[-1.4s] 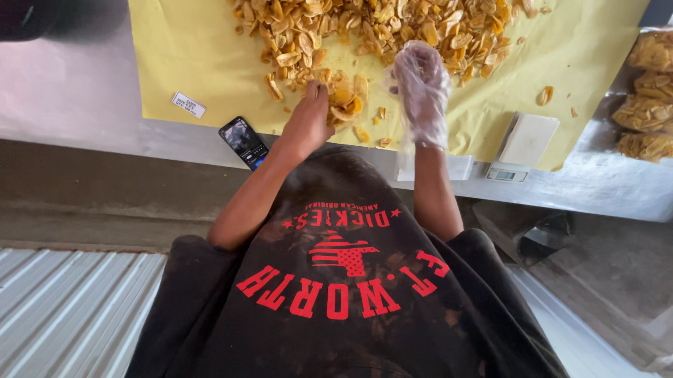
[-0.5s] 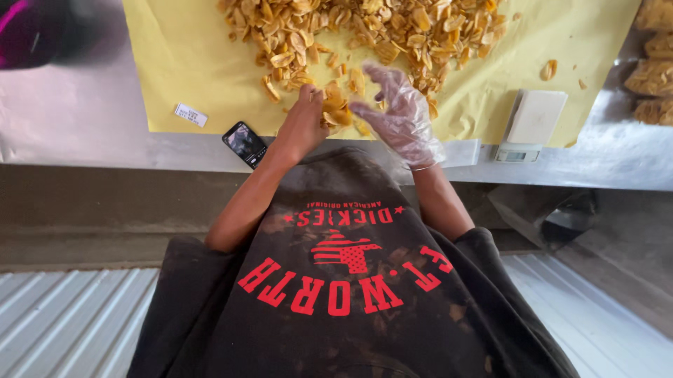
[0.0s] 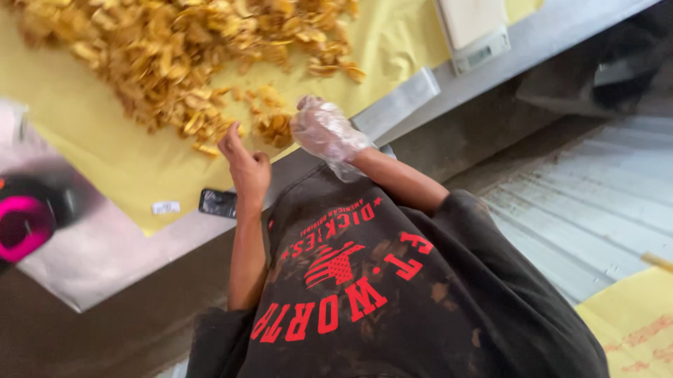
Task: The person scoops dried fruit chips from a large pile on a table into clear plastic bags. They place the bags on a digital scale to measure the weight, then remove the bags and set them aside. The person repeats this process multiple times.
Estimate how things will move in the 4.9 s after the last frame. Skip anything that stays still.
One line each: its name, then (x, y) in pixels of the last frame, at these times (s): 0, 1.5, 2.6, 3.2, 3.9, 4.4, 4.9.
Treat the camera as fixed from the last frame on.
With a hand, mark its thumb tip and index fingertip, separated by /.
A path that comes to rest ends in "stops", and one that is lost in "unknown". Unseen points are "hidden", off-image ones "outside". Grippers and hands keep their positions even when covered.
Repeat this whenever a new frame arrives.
clear plastic bag of chips: (274, 128) (515, 19) (502, 12) (368, 87) (321, 92) (332, 94) (337, 101)
left hand: (253, 152)/(235, 118) (476, 50)/outside (446, 30)/outside (349, 90)/(340, 52) (315, 89)/(301, 56) (323, 85)/(311, 55) (324, 86)/(313, 57)
right hand: (299, 127)/(302, 124) (511, 60)/(523, 55) (535, 36)/(544, 36) (363, 91)/(350, 87) (331, 101)/(334, 94) (338, 105)/(339, 91) (350, 105)/(343, 90)

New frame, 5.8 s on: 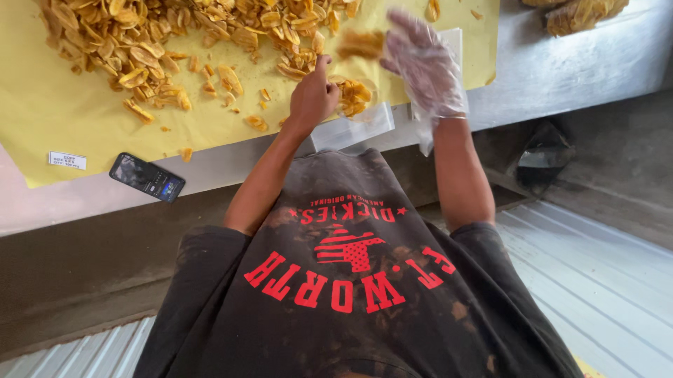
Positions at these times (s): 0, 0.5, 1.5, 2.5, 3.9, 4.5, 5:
clear plastic bag of chips: (353, 98) (381, 90) (437, 39) (445, 40) stops
left hand: (332, 87)/(328, 60) (341, 96)/(342, 61) (369, 57)/(372, 19) (293, 72)/(285, 85) (223, 154)/(226, 155) (235, 152)/(232, 159) (238, 153)/(235, 158)
right hand: (386, 51)/(393, 32) (399, 92)/(400, 94) (417, 57)/(425, 61) (450, 90)/(446, 96) (352, 40)/(351, 30) (476, 71)/(478, 64) (361, 119)/(361, 125)

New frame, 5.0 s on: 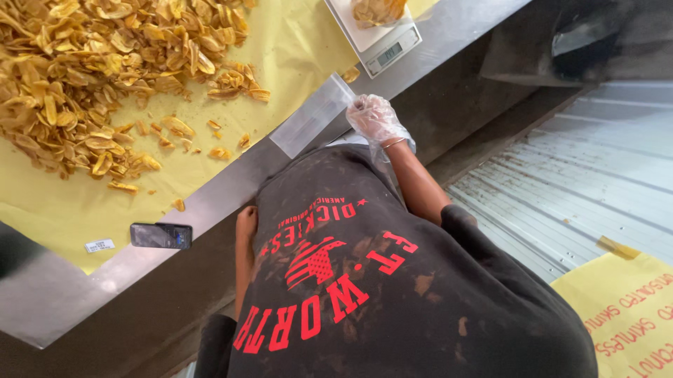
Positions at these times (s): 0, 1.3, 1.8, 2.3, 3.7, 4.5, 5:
empty clear plastic bag: hidden hidden hidden hidden (279, 106) (261, 116) (304, 150)
left hand: (258, 192)/(259, 196) outside outside (308, 144)/(276, 122) (288, 107)/(271, 104) (269, 128)/(266, 127) (288, 142)/(285, 141)
right hand: (352, 106)/(356, 111) outside outside (410, 46)/(415, 40) (359, 161)/(364, 156) (289, 148)/(287, 142) (273, 143)/(272, 135)

